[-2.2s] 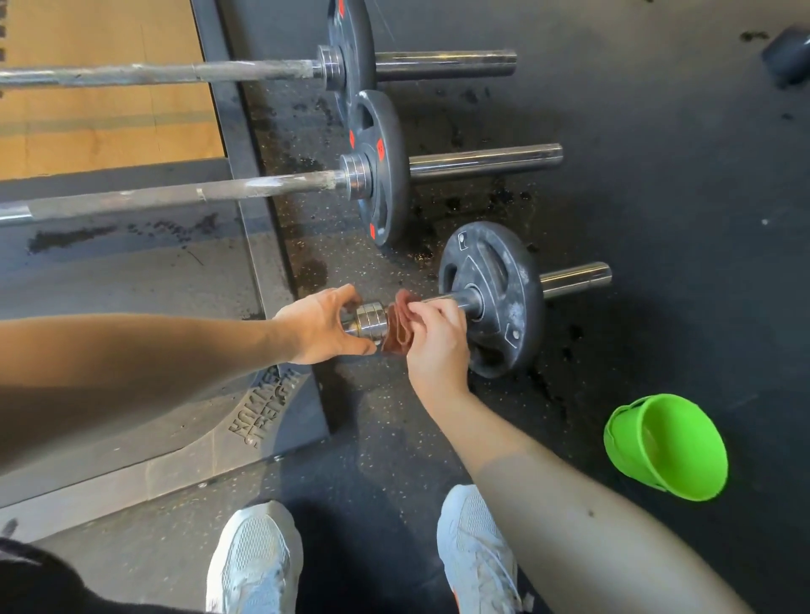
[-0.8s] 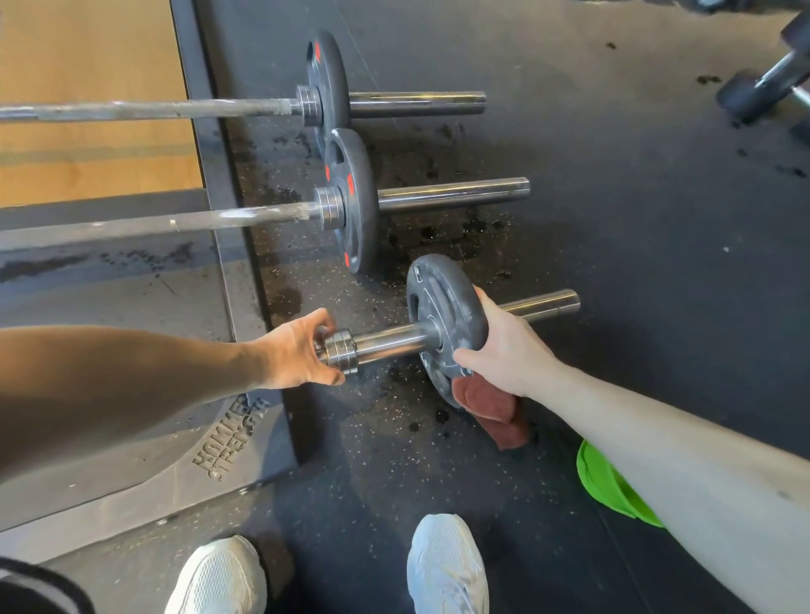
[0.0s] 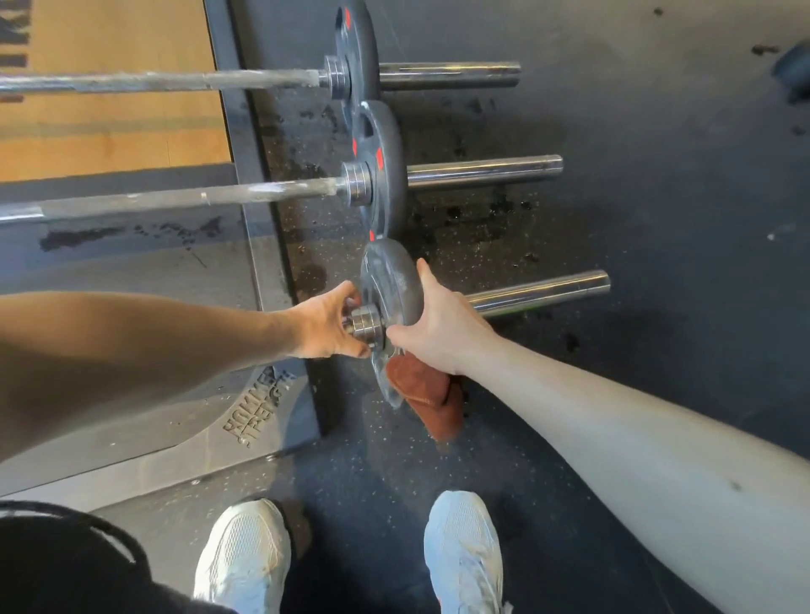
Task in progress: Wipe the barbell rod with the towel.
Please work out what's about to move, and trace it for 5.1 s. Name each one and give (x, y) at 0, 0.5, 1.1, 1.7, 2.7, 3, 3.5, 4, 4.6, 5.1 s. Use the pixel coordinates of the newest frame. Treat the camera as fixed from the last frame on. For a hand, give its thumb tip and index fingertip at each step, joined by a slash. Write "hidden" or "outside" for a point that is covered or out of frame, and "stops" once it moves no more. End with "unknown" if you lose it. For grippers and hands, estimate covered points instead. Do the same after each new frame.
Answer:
reddish-brown towel: (428, 392) (442, 347) (251, 313) (351, 303) (344, 298) (363, 333) (340, 352) (313, 306) (270, 326) (262, 327)
steel barbell rod: (354, 324) (189, 350) (189, 350) (221, 345) (226, 347) (225, 347) (222, 343) (218, 351) (183, 359) (164, 361)
left hand: (368, 355)/(361, 310) (296, 324)/(299, 265) (132, 353)/(132, 307) (246, 356)/(250, 333) (249, 338)/(259, 330) (247, 340)/(254, 331) (249, 338)/(255, 328) (245, 337)/(255, 326) (210, 350)/(213, 336) (194, 350)/(193, 341)
right hand: (391, 331)/(422, 254) (393, 256)/(450, 221) (265, 299)/(253, 295) (355, 357)/(356, 318) (338, 332)/(345, 289) (345, 368)/(367, 327) (342, 381)/(368, 341) (323, 312)/(326, 300) (241, 351)/(256, 320) (267, 332)/(275, 330)

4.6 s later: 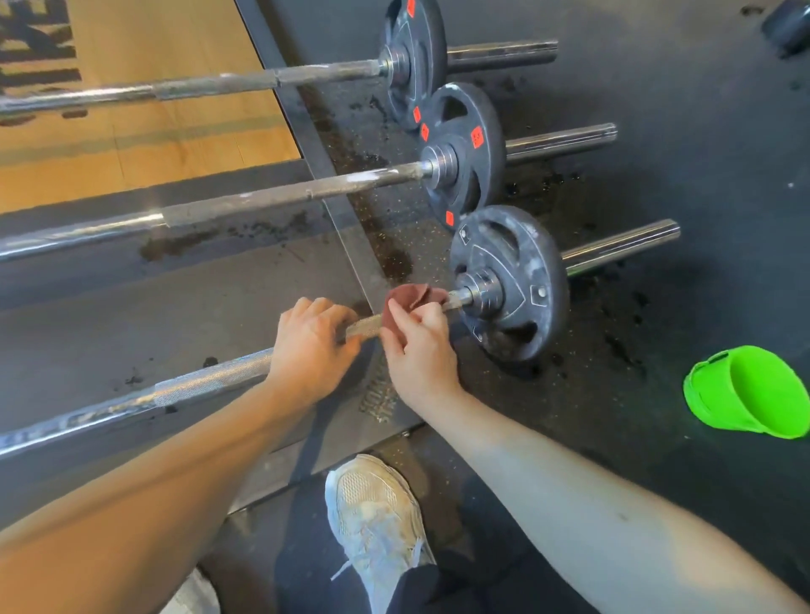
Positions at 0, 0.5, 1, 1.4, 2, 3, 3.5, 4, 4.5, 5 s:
reddish-brown towel: (410, 304) (401, 306) (427, 292) (418, 297) (440, 303) (386, 314) (360, 325) (279, 344) (187, 378) (197, 376)
steel barbell rod: (310, 349) (293, 353) (294, 353) (293, 352) (292, 351) (241, 370) (240, 369) (213, 378) (151, 397) (150, 400)
left hand: (356, 333)/(354, 320) (340, 335)/(336, 327) (341, 335)/(338, 329) (342, 335)/(337, 329) (339, 334)/(333, 329) (257, 357)/(255, 350) (260, 358)/(255, 351) (198, 398)/(202, 375) (148, 406)/(138, 390) (148, 403)/(135, 392)
right hand: (388, 330)/(393, 300) (409, 310)/(410, 309) (444, 284)/(443, 292) (436, 297)/(433, 301) (444, 325)/(441, 302) (398, 318)/(393, 306) (374, 335)/(367, 319) (275, 357)/(272, 338) (194, 395)/(192, 393) (206, 382)/(196, 391)

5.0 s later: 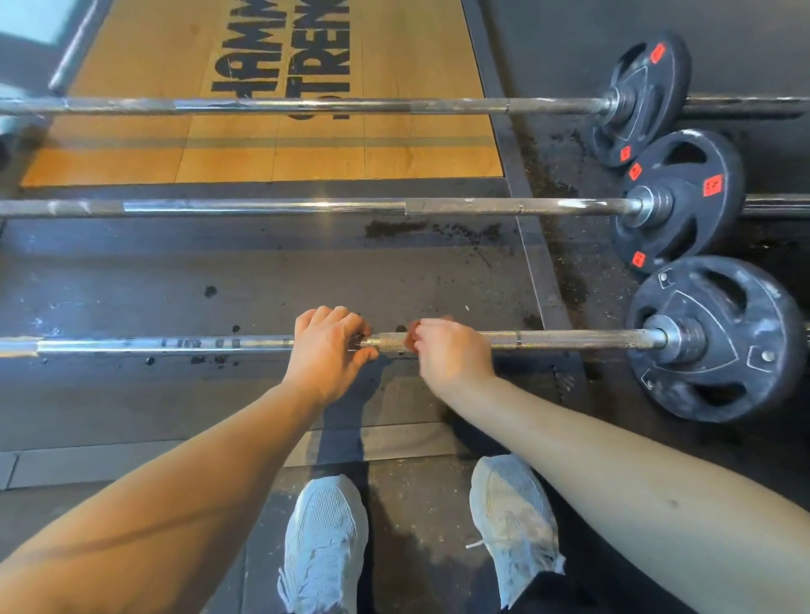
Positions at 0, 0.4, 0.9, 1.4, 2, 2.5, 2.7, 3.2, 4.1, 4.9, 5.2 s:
reddish-brown towel: (418, 335) (532, 336) (530, 337) (560, 340) (564, 343) (594, 335) (609, 331) (628, 344) (638, 347) (580, 326) (614, 339)
steel barbell rod: (380, 343) (410, 342) (438, 341) (446, 341) (455, 340) (453, 338) (454, 339) (464, 338) (471, 336) (477, 337) (468, 337)
left hand: (374, 345)/(368, 334) (402, 355)/(392, 334) (434, 358)/(417, 335) (455, 367)/(436, 336) (496, 352)/(457, 337) (493, 343)/(455, 334) (494, 344)/(460, 334) (502, 340)/(461, 336) (519, 346)/(489, 332) (522, 337)/(506, 347) (502, 338)/(489, 328)
right hand: (423, 342)/(413, 347) (542, 344)/(540, 327) (542, 353)/(536, 331) (563, 351)/(569, 327) (575, 345)/(579, 321) (606, 341)/(612, 320) (618, 343)/(616, 321) (650, 351)/(652, 327) (655, 352)/(653, 332) (584, 340)/(582, 323) (622, 348)/(616, 329)

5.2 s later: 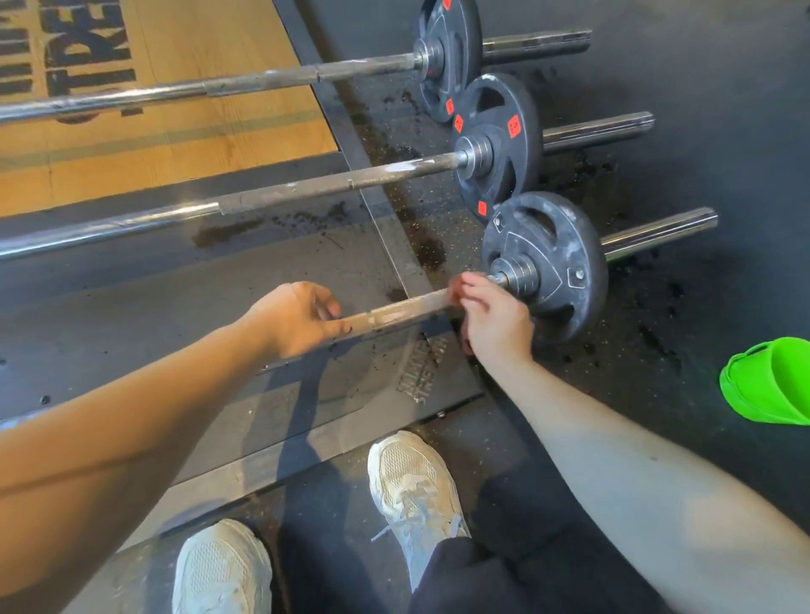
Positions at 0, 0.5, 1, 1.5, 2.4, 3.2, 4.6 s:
reddish-brown towel: (459, 295) (439, 297) (442, 298) (386, 315) (440, 317) (414, 317) (456, 298)
steel barbell rod: (316, 334) (298, 341) (301, 341) (303, 340) stops
left hand: (350, 326)/(337, 318) (284, 362)/(272, 345) stops
right hand: (467, 302)/(460, 285) (455, 302)/(445, 291) (453, 307)/(442, 301) (396, 325)/(387, 313) (440, 304)/(431, 304) (419, 320)/(418, 322) (456, 293)/(448, 280)

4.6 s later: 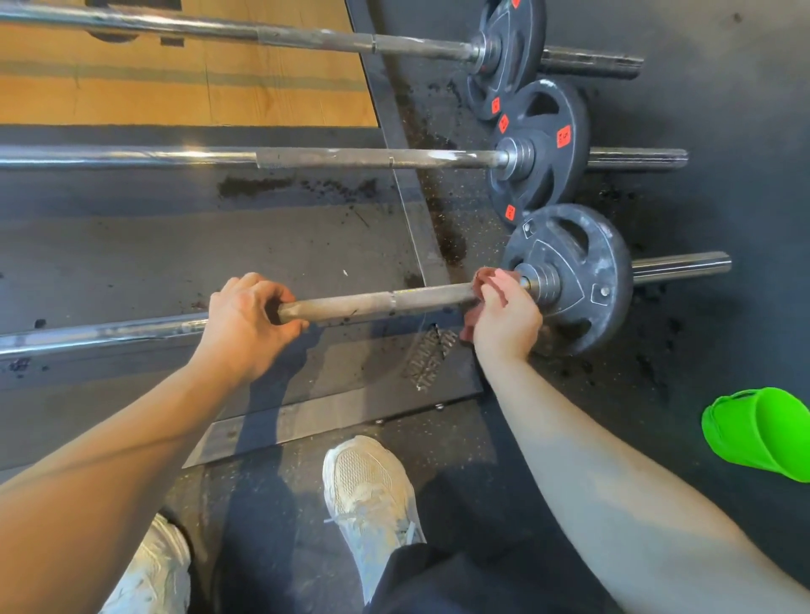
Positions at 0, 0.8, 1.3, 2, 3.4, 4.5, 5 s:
reddish-brown towel: (481, 294) (362, 299) (370, 299) (300, 311) (308, 306) (259, 318) (296, 313)
steel barbell rod: (329, 308) (300, 311) (289, 314) (242, 319) (241, 318) (241, 318) (261, 316)
left hand: (302, 323)/(292, 307) (300, 317)/(292, 297) (264, 322)/(252, 308) (212, 324)/(191, 310) stops
right hand: (482, 289)/(475, 275) (371, 310)/(363, 296) (381, 309)/(375, 299) (313, 312)/(311, 313) (319, 309)/(316, 313) (263, 318)/(263, 323) (295, 307)/(298, 320)

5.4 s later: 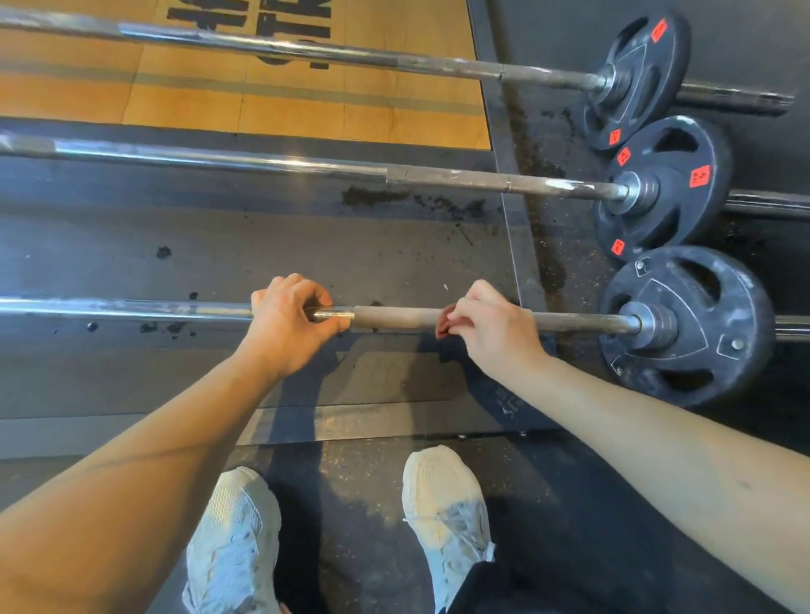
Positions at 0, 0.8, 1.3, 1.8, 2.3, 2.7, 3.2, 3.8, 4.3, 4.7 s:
reddish-brown towel: (447, 322) (536, 322) (588, 321) (575, 319) (565, 329) (583, 337) (597, 344) (592, 317) (601, 328) (556, 329)
steel barbell rod: (380, 318) (425, 317) (451, 318) (458, 318) (464, 317) (467, 317) (467, 322) (452, 319) stops
left hand: (344, 316)/(329, 305) (410, 327)/(400, 305) (464, 331)/(455, 314) (480, 328)/(465, 313) (483, 334)/(464, 312) (484, 329)/(463, 314) (496, 335)/(460, 315) (465, 325)/(455, 312) stops
right hand: (448, 324)/(452, 329) (528, 329)/(526, 331) (585, 331)/(585, 322) (578, 329)/(573, 314) (576, 329)/(581, 315) (581, 353)/(607, 318) (615, 349)/(632, 327) (588, 318)/(597, 322) (616, 324)/(617, 321) (572, 320)/(571, 318)

